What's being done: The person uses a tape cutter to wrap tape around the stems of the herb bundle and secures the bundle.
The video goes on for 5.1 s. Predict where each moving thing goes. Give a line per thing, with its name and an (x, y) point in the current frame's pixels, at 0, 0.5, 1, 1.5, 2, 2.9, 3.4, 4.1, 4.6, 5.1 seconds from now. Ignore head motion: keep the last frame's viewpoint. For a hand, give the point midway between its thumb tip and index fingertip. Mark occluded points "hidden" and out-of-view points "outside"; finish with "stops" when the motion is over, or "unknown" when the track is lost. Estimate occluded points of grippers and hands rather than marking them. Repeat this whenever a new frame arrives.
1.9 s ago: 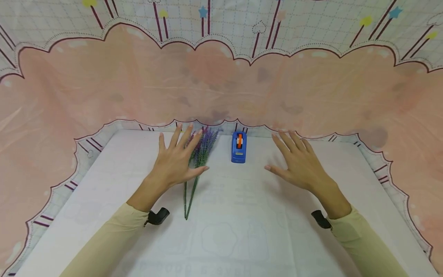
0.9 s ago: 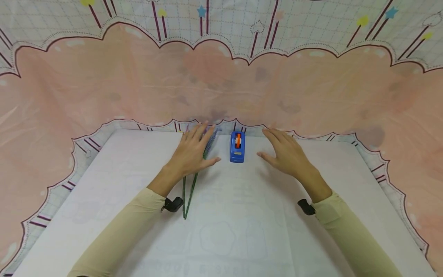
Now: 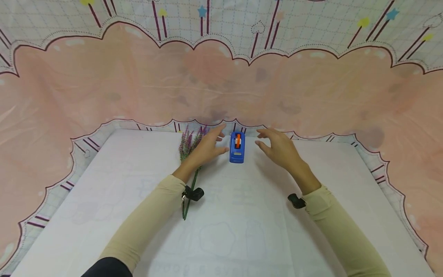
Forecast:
left hand: (223, 136) (227, 138) (231, 139) stops
right hand: (251, 137) (248, 137) (245, 136) (238, 136) (230, 138) (230, 142) (230, 140) (230, 137) (233, 133) (235, 133)

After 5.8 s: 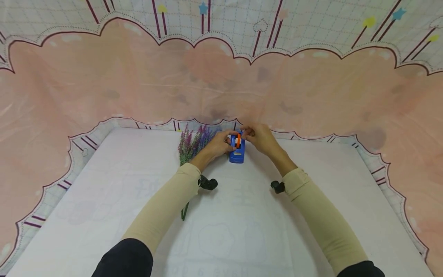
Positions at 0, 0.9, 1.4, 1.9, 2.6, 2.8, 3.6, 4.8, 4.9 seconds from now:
right hand: (237, 133) (235, 132) (236, 132) (235, 134) (235, 134) (234, 139) (234, 146) stops

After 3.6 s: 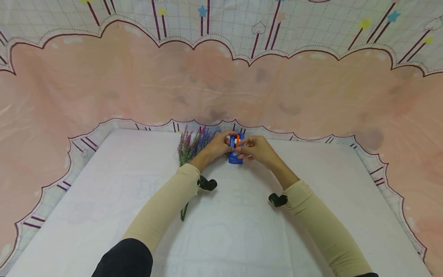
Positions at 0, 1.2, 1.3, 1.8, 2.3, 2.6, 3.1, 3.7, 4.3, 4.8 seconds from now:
right hand: (233, 147) (235, 150) (235, 150) (236, 153) (235, 156) (236, 155) (234, 161) (233, 165) (233, 170) (232, 172)

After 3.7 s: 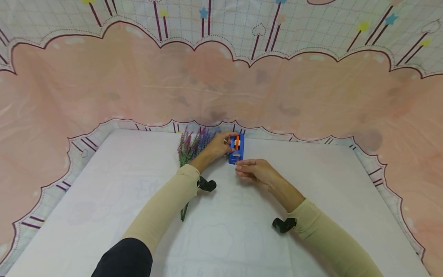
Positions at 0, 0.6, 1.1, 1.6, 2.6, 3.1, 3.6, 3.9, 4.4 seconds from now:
left hand: (233, 142) (232, 142) (232, 142) (232, 142) (232, 142) (223, 144) (203, 151) (187, 160) (186, 183)
right hand: (233, 166) (233, 170) (232, 173) (232, 176) (232, 179) stops

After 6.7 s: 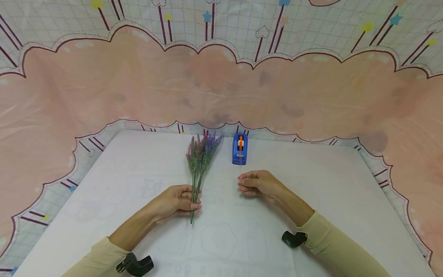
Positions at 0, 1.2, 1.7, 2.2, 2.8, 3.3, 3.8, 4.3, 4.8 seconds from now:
bundle of purple lavender sprigs: (199, 165) (250, 147) (258, 146) (264, 155) (271, 165) (267, 159) (274, 164) (282, 173) (279, 174)
left hand: (193, 199) (225, 182) (229, 179) (233, 174) (235, 178) (233, 174) (230, 173) stops
right hand: (236, 181) (236, 180) (236, 180) (235, 183) (236, 180) (236, 176) (241, 176) (244, 176) (241, 173)

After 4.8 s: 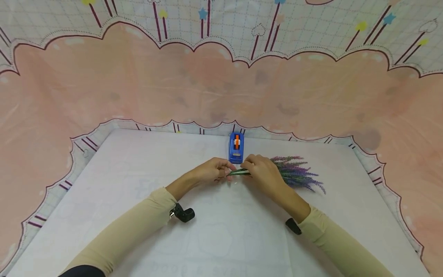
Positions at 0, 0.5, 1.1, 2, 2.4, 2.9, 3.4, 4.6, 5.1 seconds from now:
right hand: (238, 172) (235, 191) (232, 175) (236, 174) (238, 174) (238, 174) (238, 176) (239, 168) (239, 168)

